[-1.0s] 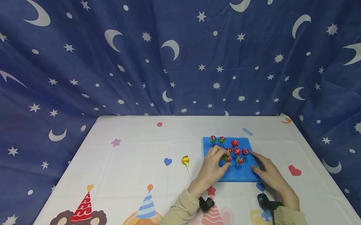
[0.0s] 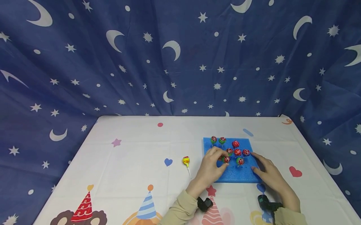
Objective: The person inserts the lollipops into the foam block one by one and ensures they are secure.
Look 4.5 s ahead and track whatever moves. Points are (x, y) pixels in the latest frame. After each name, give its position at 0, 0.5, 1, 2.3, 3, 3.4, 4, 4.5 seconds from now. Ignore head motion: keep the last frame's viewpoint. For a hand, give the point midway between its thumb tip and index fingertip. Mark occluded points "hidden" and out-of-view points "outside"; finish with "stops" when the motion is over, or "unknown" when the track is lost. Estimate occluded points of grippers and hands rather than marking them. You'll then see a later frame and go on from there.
left hand: (228, 161) (230, 163) (228, 160) (207, 155) (190, 152) (188, 155) (186, 159) (187, 160)

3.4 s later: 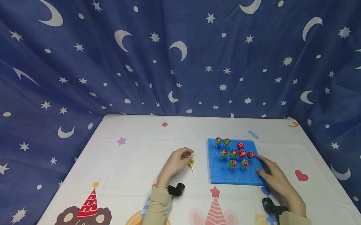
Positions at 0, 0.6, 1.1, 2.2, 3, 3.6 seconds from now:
yellow wrapped lollipop: (191, 162) (190, 161) (190, 162) (205, 161) (217, 159) (222, 157)
left hand: (192, 155) (191, 159) (191, 160) (207, 161) (219, 159) (224, 157)

